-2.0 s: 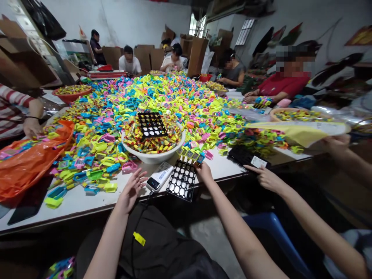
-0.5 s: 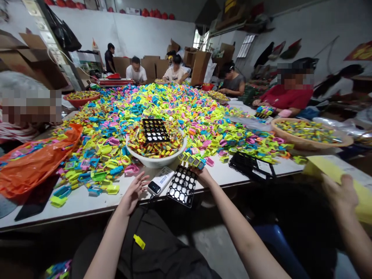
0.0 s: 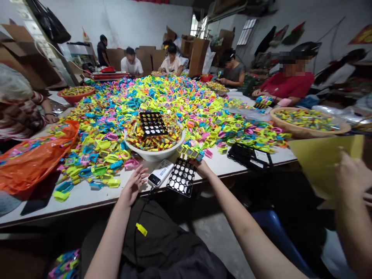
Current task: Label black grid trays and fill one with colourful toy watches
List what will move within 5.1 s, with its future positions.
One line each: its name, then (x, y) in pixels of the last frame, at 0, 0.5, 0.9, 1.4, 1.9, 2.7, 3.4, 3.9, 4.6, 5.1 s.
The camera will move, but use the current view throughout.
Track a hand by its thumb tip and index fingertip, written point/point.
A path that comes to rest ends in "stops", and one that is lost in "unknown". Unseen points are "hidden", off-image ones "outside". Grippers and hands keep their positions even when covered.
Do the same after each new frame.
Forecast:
black grid tray: (183, 175) (184, 176) (180, 177) (183, 170) (183, 170) (188, 175) (194, 177) (193, 176) (193, 178) (190, 181)
pink toy watch: hidden hidden (129, 163) (176, 177) (180, 178) (201, 165) (192, 167) (188, 167) (188, 166) (186, 168)
right hand: (189, 161)/(189, 158) (198, 177)/(201, 169) (193, 187)/(190, 180) (174, 184)/(175, 186) (182, 185)/(181, 183) (193, 175)/(193, 176) (183, 173)/(184, 172) (182, 174)/(182, 174) stops

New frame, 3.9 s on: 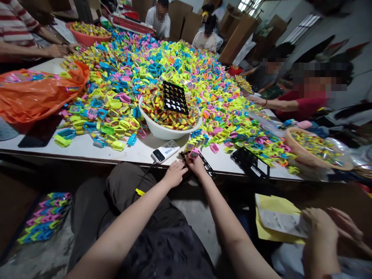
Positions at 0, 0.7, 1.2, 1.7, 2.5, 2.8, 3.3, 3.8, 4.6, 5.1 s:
black grid tray: (199, 163) (197, 165) (195, 166) (187, 173) (199, 169) (199, 171) (196, 171) (195, 169) (198, 171) (200, 170)
pink toy watch: (194, 153) (192, 153) (189, 153) (194, 152) (202, 152) (201, 153) (201, 155) (200, 157) (199, 153) (198, 153)
left hand: (181, 176)/(187, 169) (181, 175)/(189, 168) (181, 172)/(187, 168) (179, 159)/(180, 153) (181, 166)/(181, 157) (183, 167)/(183, 158) (184, 166)/(183, 157) (184, 167)/(183, 157) (181, 164)/(183, 160) (138, 144)/(137, 138)

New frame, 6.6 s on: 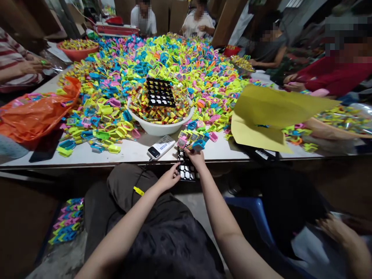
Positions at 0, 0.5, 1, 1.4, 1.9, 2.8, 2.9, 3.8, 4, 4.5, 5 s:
blue toy watch: (198, 145) (195, 148) (191, 145) (190, 145) (190, 145) (190, 142) (189, 140) (189, 143) stops
right hand: (186, 148)/(186, 149) (184, 151)/(183, 151) (184, 151)/(183, 150) (184, 152)/(182, 152) (183, 151)/(183, 150) (193, 149)/(194, 143) (189, 145)/(192, 138) (186, 145)/(189, 139) (186, 146)/(189, 140) (193, 146)/(191, 139) (193, 143)/(190, 140)

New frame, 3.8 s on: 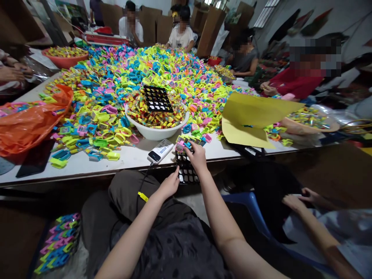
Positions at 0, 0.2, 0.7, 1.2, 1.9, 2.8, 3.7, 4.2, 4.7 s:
right hand: (186, 147)/(188, 142) (185, 148)/(188, 142) (192, 148)/(190, 141) (192, 145)/(188, 143) (193, 147)/(191, 144) (191, 148)/(189, 145) (191, 149)/(190, 146) (192, 148)/(192, 144) (196, 151)/(192, 149)

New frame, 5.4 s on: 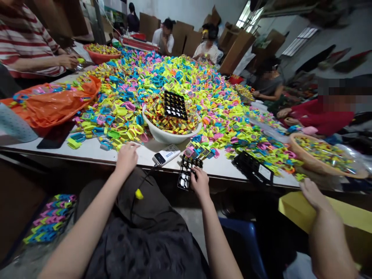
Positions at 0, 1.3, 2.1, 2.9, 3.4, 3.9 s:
yellow toy watch: (130, 143) (211, 168) (201, 163) (201, 157) stops
left hand: (136, 155)/(141, 149) (182, 164)/(184, 157) (188, 159)/(189, 158) stops
right hand: (192, 174)/(191, 169) (200, 166)/(198, 164) (195, 163)/(194, 160) stops

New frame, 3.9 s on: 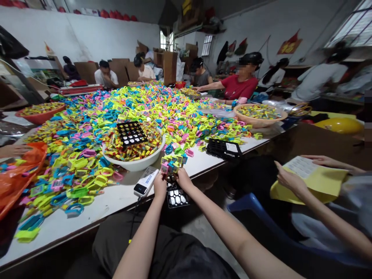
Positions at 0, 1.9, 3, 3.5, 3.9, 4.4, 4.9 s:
yellow toy watch: hidden (186, 175) (181, 169) stops
left hand: (167, 174)/(168, 174) (162, 193)/(165, 196) stops
right hand: (174, 174)/(172, 171) (174, 185)/(174, 185) (176, 173)/(174, 172) stops

